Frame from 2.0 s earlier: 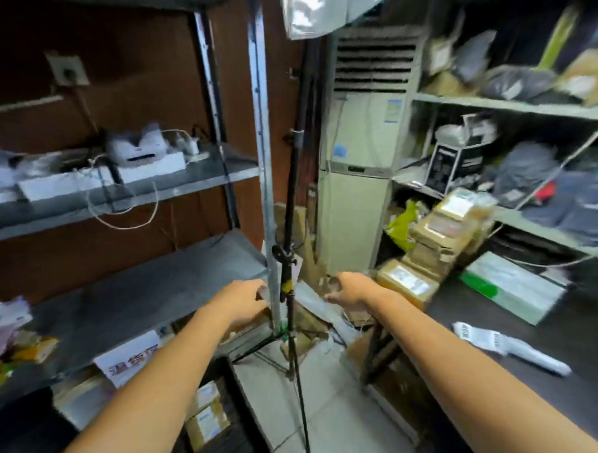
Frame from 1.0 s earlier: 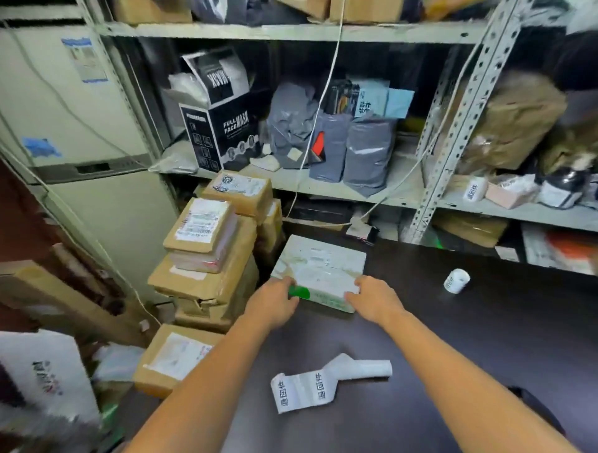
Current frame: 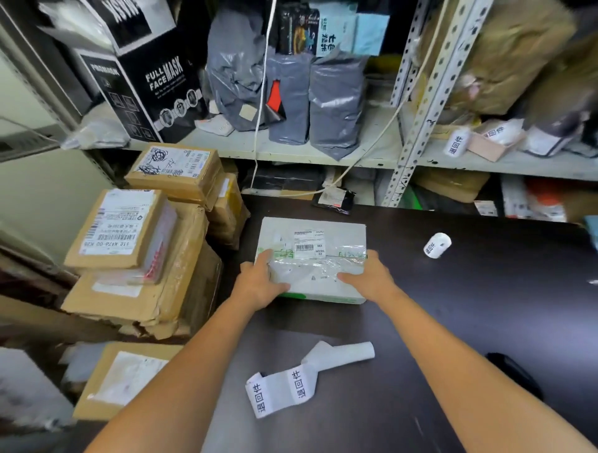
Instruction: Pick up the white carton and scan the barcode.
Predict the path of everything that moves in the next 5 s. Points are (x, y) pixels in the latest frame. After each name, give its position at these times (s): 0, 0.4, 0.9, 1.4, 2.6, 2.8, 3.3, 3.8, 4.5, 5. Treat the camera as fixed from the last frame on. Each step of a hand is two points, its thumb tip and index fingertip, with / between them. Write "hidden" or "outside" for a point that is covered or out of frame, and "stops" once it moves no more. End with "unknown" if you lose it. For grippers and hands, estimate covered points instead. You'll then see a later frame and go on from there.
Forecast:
white carton with green tape: (312, 259) (369, 312) (412, 396) (394, 354) (402, 347) (401, 347) (395, 346) (392, 348) (404, 350) (403, 350)
black barcode scanner: (514, 372) (514, 372) (514, 372) (514, 372) (510, 394) (505, 394) (472, 356) (458, 362) (500, 382) (517, 391)
left hand: (289, 286)/(269, 252) (358, 367)/(333, 318) outside/(379, 399) (381, 393)/(362, 345) (373, 374)/(365, 331) stops
right hand: (337, 274)/(359, 258) (427, 352)/(447, 322) (477, 451)/(500, 413) (443, 391)/(459, 361) (510, 420)/(536, 423) (510, 423)/(530, 422) (463, 376)/(475, 360) (448, 372)/(468, 390) (493, 381)/(501, 383) (510, 394)/(521, 398)

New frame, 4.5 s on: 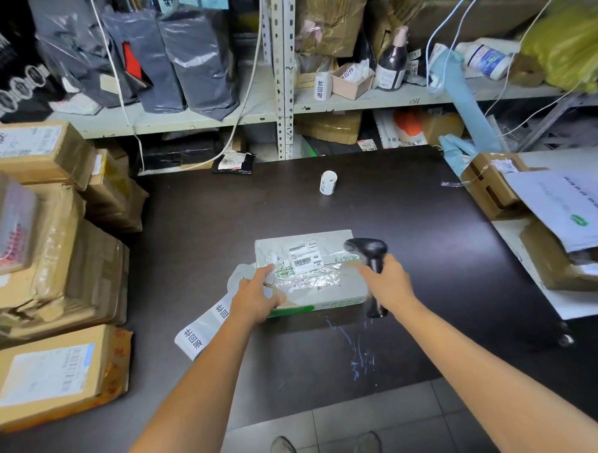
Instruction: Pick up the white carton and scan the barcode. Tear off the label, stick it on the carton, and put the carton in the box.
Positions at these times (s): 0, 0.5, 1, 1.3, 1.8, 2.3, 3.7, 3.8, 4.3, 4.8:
black barcode scanner: (372, 266) (397, 274) stops
strip of white labels: (212, 318) (212, 318) (212, 318) (212, 318) (217, 323) (223, 320) (184, 313) (190, 317) (201, 316) (217, 319)
white return label sticker: hidden hidden hidden hidden hidden hidden (170, 293) (180, 297) (200, 294) (219, 283)
left hand: (280, 293)/(270, 263) (281, 294)/(271, 264) (280, 295)/(271, 265) (272, 297)/(263, 270) (189, 337)/(183, 318) (201, 318)/(213, 314) (164, 294)/(166, 283) (176, 296)/(179, 285) (177, 315)/(185, 304) (224, 281)/(220, 281)
right hand: (361, 264)/(369, 265) (387, 276)/(395, 277) (399, 269)/(411, 263) (359, 245)/(357, 249) (224, 296)/(225, 292) (232, 296)/(222, 290) (163, 274)/(160, 273) (173, 280)/(171, 279) (212, 274)/(205, 266) (231, 269)/(220, 273)

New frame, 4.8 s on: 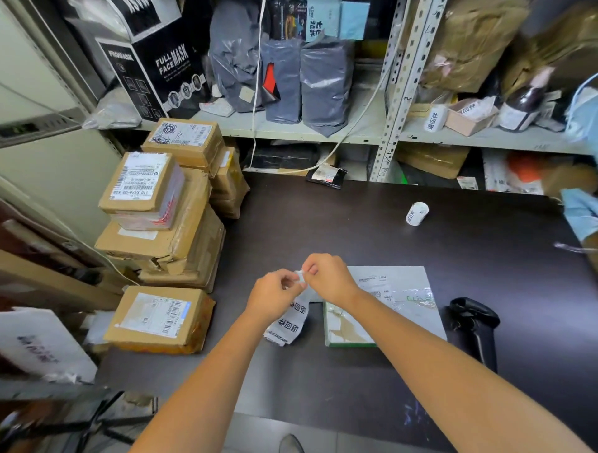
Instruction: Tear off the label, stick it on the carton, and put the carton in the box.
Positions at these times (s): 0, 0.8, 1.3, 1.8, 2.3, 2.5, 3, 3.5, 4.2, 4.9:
white carton with green tape: (388, 303) (388, 303) (380, 306) (385, 304) (384, 303) (385, 305) (372, 275) outside hidden outside
strip of white labels: (291, 316) (271, 328) (291, 306) stops
white return label sticker: (300, 284) (324, 267) (388, 296) (399, 316) (401, 317) (403, 316) (395, 290) outside hidden outside
left hand: (304, 283)/(300, 282) (274, 285)/(267, 270) (335, 324)/(338, 288) (339, 320)/(341, 285) (339, 319)/(342, 283) (339, 318)/(342, 282) (319, 300)/(316, 261) outside unknown
right hand: (313, 274)/(303, 276) (337, 261)/(344, 271) (399, 298)/(398, 293) (401, 312)/(410, 311) (410, 313)/(438, 303) (415, 313)/(430, 300) (405, 276)/(414, 254) (221, 446)/(219, 379) outside outside

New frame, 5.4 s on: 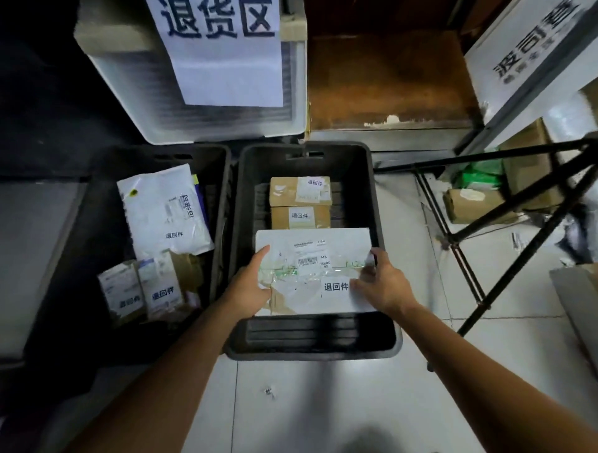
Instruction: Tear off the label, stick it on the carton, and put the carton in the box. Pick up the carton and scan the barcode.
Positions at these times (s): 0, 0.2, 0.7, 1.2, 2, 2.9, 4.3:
white carton with green tape: (315, 271) (310, 276) (310, 292) (310, 290) hidden hidden hidden
white return label sticker: (336, 286) (328, 289) (327, 305) (326, 301) hidden hidden hidden
left hand: (267, 290)/(268, 245) (267, 292)/(269, 253) (267, 308)/(273, 267) (281, 305)/(276, 275) unknown
right hand: (353, 281)/(368, 256) (343, 282)/(358, 261) (341, 297)/(356, 273) (340, 295)/(347, 281) unknown

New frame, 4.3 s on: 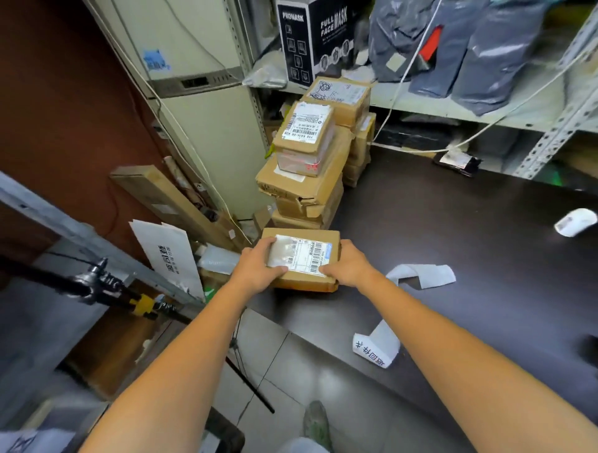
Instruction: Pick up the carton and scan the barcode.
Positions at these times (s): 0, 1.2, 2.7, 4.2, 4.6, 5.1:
black barcode scanner: (591, 350) (591, 350) outside outside outside outside
small brown carton with orange tape: (301, 259) (525, 320) (528, 315) (534, 315) stops
left hand: (287, 269)/(275, 238) (527, 322)/(516, 283) (518, 306)/(519, 274) stops
right hand: (319, 270)/(333, 249) (586, 349)/(596, 328) outside outside outside outside

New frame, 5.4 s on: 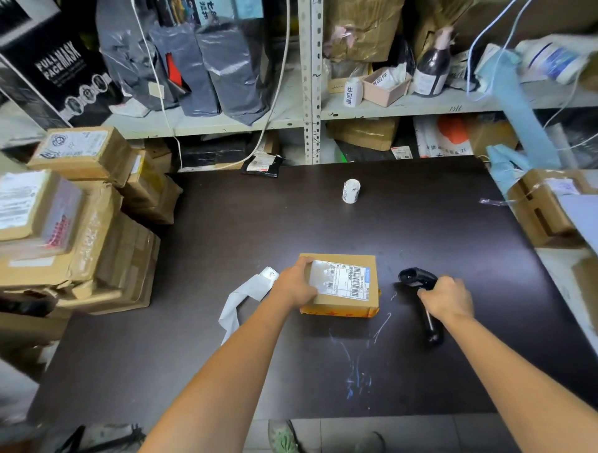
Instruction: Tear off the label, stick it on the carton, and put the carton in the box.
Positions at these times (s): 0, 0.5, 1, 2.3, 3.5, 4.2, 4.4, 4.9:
black barcode scanner: (425, 296) (410, 300) stops
strip of white labels: (238, 299) (227, 343) (228, 331) (215, 287) (228, 279) (233, 281) stops
white return label sticker: hidden hidden hidden (226, 284) (274, 252) (374, 263) (369, 259) (329, 258)
left hand: (311, 288)/(312, 257) (228, 308)/(225, 295) (229, 326)/(225, 330) (220, 289)/(225, 287) (222, 284)/(217, 258) (321, 296)/(314, 262) (321, 296)/(312, 257) (319, 293)/(307, 254)
right hand: (423, 290)/(437, 292) (305, 279)/(303, 284) (249, 320)/(262, 333) (223, 278)/(223, 277) (285, 242)/(291, 253) (384, 266)/(383, 262) (380, 263)/(378, 257) (337, 254)/(337, 251)

